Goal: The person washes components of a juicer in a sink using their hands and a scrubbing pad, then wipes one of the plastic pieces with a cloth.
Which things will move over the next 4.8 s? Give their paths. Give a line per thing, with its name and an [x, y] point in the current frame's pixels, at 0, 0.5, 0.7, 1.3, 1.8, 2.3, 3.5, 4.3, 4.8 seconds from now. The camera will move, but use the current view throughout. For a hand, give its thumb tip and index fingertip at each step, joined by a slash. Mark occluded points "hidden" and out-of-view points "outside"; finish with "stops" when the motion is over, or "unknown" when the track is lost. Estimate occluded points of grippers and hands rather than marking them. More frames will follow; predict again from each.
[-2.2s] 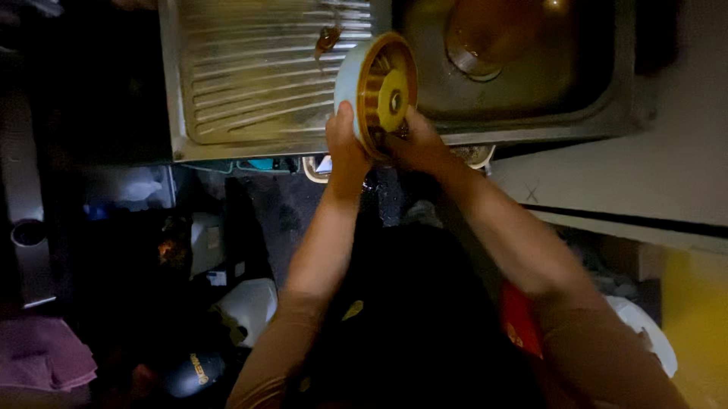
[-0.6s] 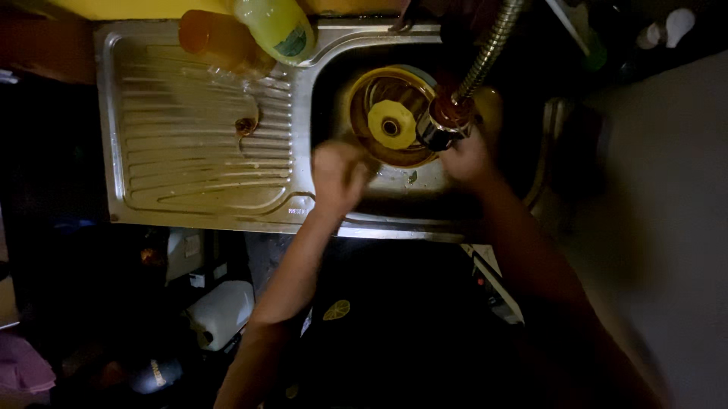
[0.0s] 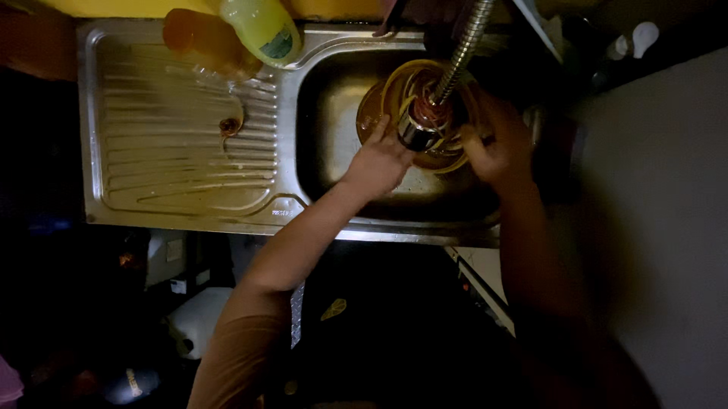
light blue and amber juicer bowl: [430, 116] [394, 90] [400, 89] [382, 164] [385, 159] [454, 135] [368, 144] [384, 165] [372, 149]
left hand: [398, 169]/[405, 158] [407, 158]/[391, 159] [422, 146]/[414, 137] [389, 203]/[378, 197] [342, 129]/[350, 133] [423, 147]/[408, 106] [334, 179]/[314, 131] [367, 206]/[344, 155] [350, 196]/[370, 176]
right hand: [466, 131]/[477, 87] [439, 132]/[445, 99] [444, 116]/[452, 84] [428, 149]/[418, 150] [411, 124]/[403, 119] [495, 147]/[498, 134] [413, 153]/[408, 144] [427, 160]/[419, 151] [419, 152]/[420, 137]

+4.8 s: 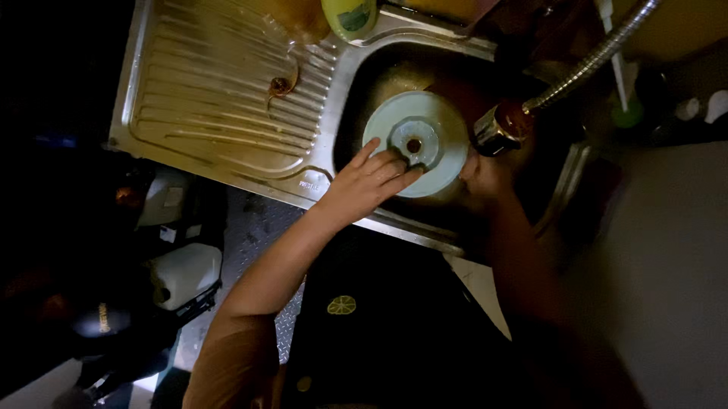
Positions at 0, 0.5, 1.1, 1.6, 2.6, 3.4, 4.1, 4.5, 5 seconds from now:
light blue and amber juicer bowl: [415, 144] [512, 123] [360, 151] [107, 100] [78, 73] stops
small amber plastic blade piece: hidden hidden hidden hidden hidden hidden [390, 164] [442, 146] [448, 148]
left hand: [392, 183]/[420, 169] [471, 181]/[480, 145] [326, 143]/[340, 137] [146, 141]/[108, 108] [177, 117]/[176, 96] [270, 107]/[271, 77] [377, 179]/[380, 168] [432, 149]/[433, 137] [444, 154]/[451, 135]
right hand: [459, 160]/[463, 145] [503, 179]/[531, 148] [417, 188]/[427, 165] [358, 223]/[369, 208] [341, 220]/[345, 215] [496, 143]/[499, 138] [511, 134]/[521, 120] [471, 163]/[503, 130] [488, 154]/[481, 151]

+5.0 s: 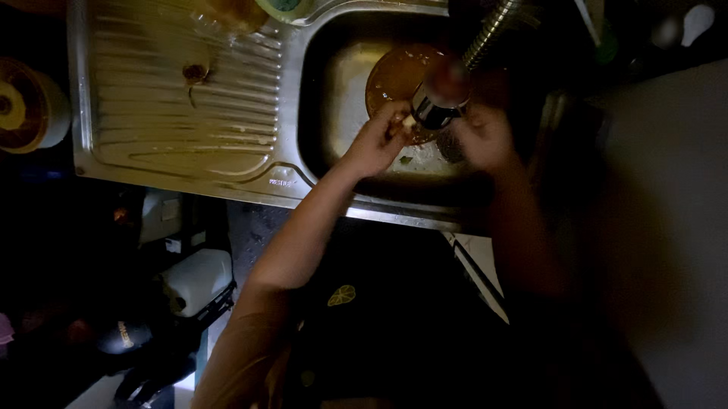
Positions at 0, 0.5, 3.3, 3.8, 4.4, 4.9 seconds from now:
small amber plastic blade piece: [408, 123] [399, 134] [304, 305] [302, 300] [300, 297] [299, 303]
left hand: [406, 130]/[410, 109] [399, 143]/[400, 122] [316, 307]/[307, 301] [314, 303]/[305, 297] [313, 301]/[304, 294] [312, 307]/[304, 299]
right hand: [452, 122]/[445, 119] [440, 162]/[435, 137] unknown

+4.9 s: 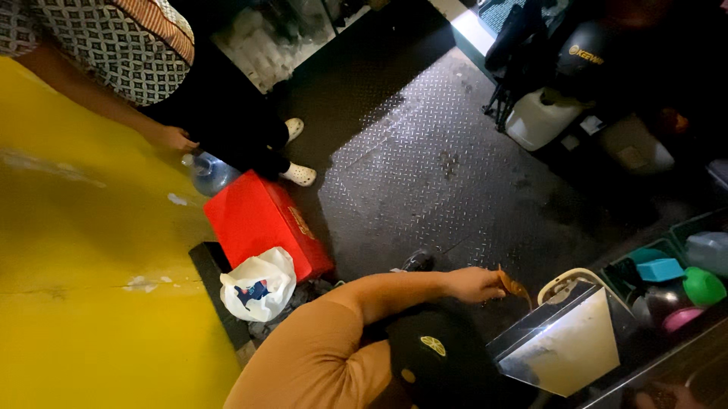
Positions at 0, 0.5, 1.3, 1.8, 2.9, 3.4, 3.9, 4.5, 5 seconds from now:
steel wool scrubbing pad: hidden [658, 403] outside outside [615, 407] outside outside outside outside
small amber plastic blade piece: [513, 285] [511, 288] [578, 366] [580, 383] [579, 380] [589, 383] stops
left hand: [502, 295]/[510, 288] [500, 297]/[509, 290] [563, 369]/[577, 368] [572, 384]/[586, 383] [582, 373]/[577, 379] [586, 379]/[592, 388] [573, 371]/[583, 385] [580, 373]/[580, 375] [584, 374]/[580, 381]
right hand: [619, 366]/[643, 359] [621, 380]/[641, 373] outside outside [606, 408]/[628, 398] outside outside outside outside

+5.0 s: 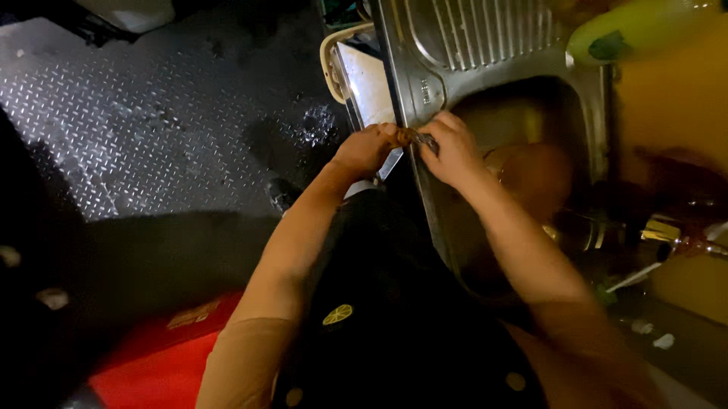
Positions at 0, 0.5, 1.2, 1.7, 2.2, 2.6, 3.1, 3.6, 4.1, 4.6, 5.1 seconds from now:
steel wool scrubbing pad: [427, 142] [423, 134] [424, 135] [447, 107] [425, 133] [430, 132] [423, 129] [457, 168] [452, 140] [424, 121] [438, 93]
small amber plastic blade piece: [403, 136] [402, 136] [401, 135] [402, 135] [401, 137] [404, 133] [402, 132] [407, 140] [400, 113] [418, 125] [409, 125]
left hand: [392, 134]/[399, 137] [394, 135]/[400, 136] [393, 140]/[399, 136] [390, 138]/[400, 134] [393, 137]/[395, 138] [387, 143]/[403, 134] [391, 139]/[396, 131] [404, 153]/[410, 140] [392, 122]/[386, 119] [412, 138]/[414, 123] [404, 134]/[411, 121]
right hand: [423, 141]/[422, 132] [423, 137]/[419, 122] [422, 137]/[419, 124] [438, 114]/[445, 92] [419, 143]/[421, 123] [428, 143]/[431, 129] [424, 133]/[424, 115] [453, 168]/[457, 155] [447, 144]/[454, 123] [417, 132]/[414, 110] [435, 105]/[440, 88]

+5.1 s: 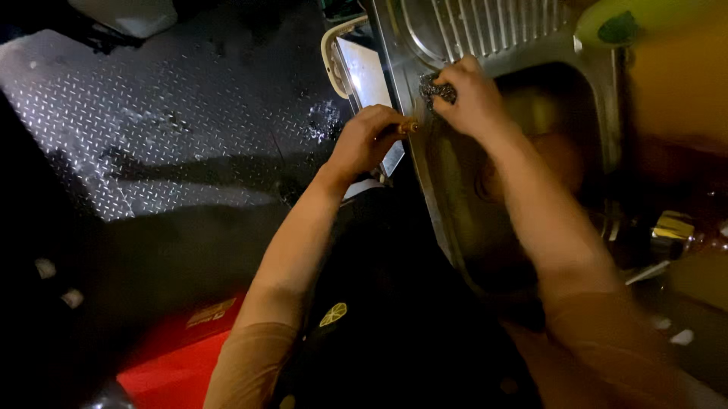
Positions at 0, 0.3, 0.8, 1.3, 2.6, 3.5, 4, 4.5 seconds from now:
steel wool scrubbing pad: [438, 90] [424, 124] [426, 122] [426, 121] [438, 83] [438, 111] [429, 122] [424, 113]
small amber plastic blade piece: [407, 126] [407, 127] [408, 124] [406, 129] [407, 125] [428, 125] [417, 132] [424, 131]
left hand: [402, 135]/[409, 122] [400, 134]/[404, 120] [404, 132]/[407, 118] [403, 135]/[405, 122] [408, 139]/[402, 123] [421, 134]/[416, 121] [415, 141]/[413, 126] [414, 140]/[414, 125]
right hand: [435, 102]/[440, 84] [418, 135]/[420, 116] [421, 127]/[422, 109] [418, 129]/[425, 112] [434, 88]/[440, 70] [435, 117]/[437, 96] [425, 142]/[426, 110] [421, 121]/[426, 104]

